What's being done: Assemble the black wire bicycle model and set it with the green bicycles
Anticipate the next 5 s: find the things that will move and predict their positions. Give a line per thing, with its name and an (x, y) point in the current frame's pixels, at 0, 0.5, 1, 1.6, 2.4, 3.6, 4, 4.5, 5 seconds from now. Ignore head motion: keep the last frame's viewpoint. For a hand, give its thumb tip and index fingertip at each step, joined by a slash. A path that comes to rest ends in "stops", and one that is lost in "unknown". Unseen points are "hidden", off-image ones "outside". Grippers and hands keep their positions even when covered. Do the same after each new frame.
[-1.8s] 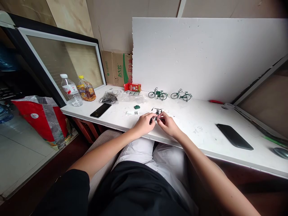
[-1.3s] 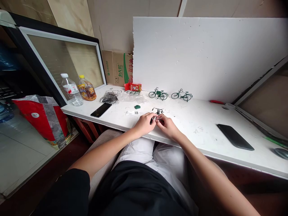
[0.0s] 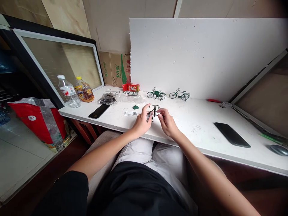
left hand: (151, 116)/(151, 105) (151, 115)/(150, 103) (152, 117)/(151, 106) (150, 115)/(150, 103) (150, 113)/(155, 106) (151, 112)/(153, 107) (151, 111)/(153, 104) (152, 111)/(153, 105) (151, 114)/(155, 107)
right hand: (159, 115)/(157, 112) (158, 116)/(159, 117) (158, 114)/(161, 119) (157, 116)/(157, 120) (157, 115)/(157, 122) (157, 112)/(155, 122) (156, 113)/(154, 121) (157, 111)/(155, 121) (151, 118)/(151, 121)

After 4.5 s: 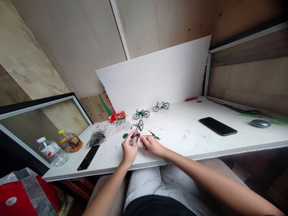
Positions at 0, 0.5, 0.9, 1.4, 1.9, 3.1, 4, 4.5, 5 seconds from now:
black wire bicycle model: (136, 133) (139, 134) (136, 133) (138, 136) (137, 136) (136, 135) (147, 124) (153, 123) (156, 130)
small thin screwdriver: (140, 138) (141, 136) (142, 134) (141, 137) (140, 138) (141, 137) (161, 121) (163, 120) (159, 122)
left hand: (136, 136)/(136, 130) (138, 139)/(139, 131) (135, 134)/(133, 129) (138, 136)/(135, 131) (138, 137)/(135, 131) (138, 137)/(136, 132) (144, 124)/(140, 120) (146, 124)/(146, 117) (150, 126)/(151, 129)
right hand: (140, 136)/(143, 145) (139, 144)/(141, 146) (143, 135)/(141, 135) (142, 138)/(139, 137) (142, 139)/(139, 138) (141, 135)/(142, 142) (150, 123)/(157, 125) (153, 121)/(153, 124) (153, 127)/(152, 129)

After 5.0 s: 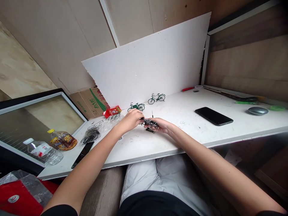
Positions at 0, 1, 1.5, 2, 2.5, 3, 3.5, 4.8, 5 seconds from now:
black wire bicycle model: (149, 124) (135, 96) (137, 97) (147, 102) (161, 100) (158, 101) stops
small thin screwdriver: (153, 115) (158, 112) (155, 114) (150, 118) (150, 118) (149, 119) (148, 120) (149, 125) (151, 126)
left hand: (143, 120)/(145, 123) (134, 94)/(134, 94) (137, 96)/(137, 95) (148, 101)/(148, 101) (161, 99)/(160, 98) (162, 91)/(160, 93) (138, 103)/(133, 104) (136, 105)/(135, 104) (137, 105)/(135, 104)
right hand: (147, 121)/(145, 123) (153, 115)/(154, 121) (150, 115)/(152, 121) (147, 118)/(151, 124) (147, 118)/(152, 124) (147, 119)/(152, 124) (146, 120)/(151, 125) (149, 124)/(151, 127) (149, 124)/(152, 127)

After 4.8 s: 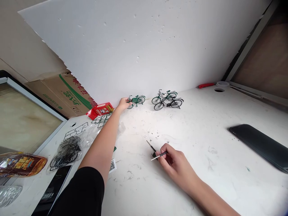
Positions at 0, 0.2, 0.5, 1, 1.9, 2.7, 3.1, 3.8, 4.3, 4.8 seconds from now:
small thin screwdriver: (159, 156) (163, 161) (173, 166) (171, 167) (170, 167) (170, 168) (169, 168) (169, 169) (170, 170) (170, 171)
left hand: (134, 104)/(132, 101) (135, 104)/(133, 101) (136, 104)/(134, 100) (136, 98)/(135, 99) (137, 103)/(135, 100) (137, 101)/(135, 100) (136, 105)/(135, 100) (134, 107)/(133, 101) (113, 114)/(114, 109) (97, 158)/(97, 152)
right hand: (160, 155)/(162, 159) (159, 154)/(165, 160) (161, 151)/(170, 160) (158, 153)/(169, 161) (157, 155)/(168, 162) (157, 156)/(168, 163) (158, 157)/(168, 163) (157, 157)/(168, 164) (159, 155)/(167, 165) (154, 159)/(165, 165)

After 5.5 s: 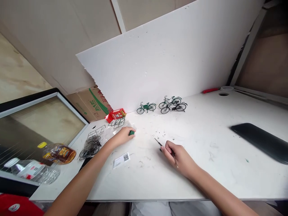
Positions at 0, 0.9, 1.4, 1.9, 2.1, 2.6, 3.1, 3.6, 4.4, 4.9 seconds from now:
small green model saddlebag: (131, 133) (171, 90) (172, 93) (173, 97) (173, 98) (173, 99) (174, 99) (174, 99) (171, 101) (171, 101)
left hand: (134, 135)/(137, 132) (172, 91)/(172, 87) (175, 93)/(172, 91) (175, 100)/(172, 97) (173, 101)/(172, 99) (172, 103)/(172, 97) (173, 102)/(173, 94) (174, 103)/(174, 98) (175, 91)/(174, 91) (102, 156)/(103, 149)
right hand: (163, 147)/(173, 154) (168, 147)/(176, 152) (168, 147)/(176, 152) stops

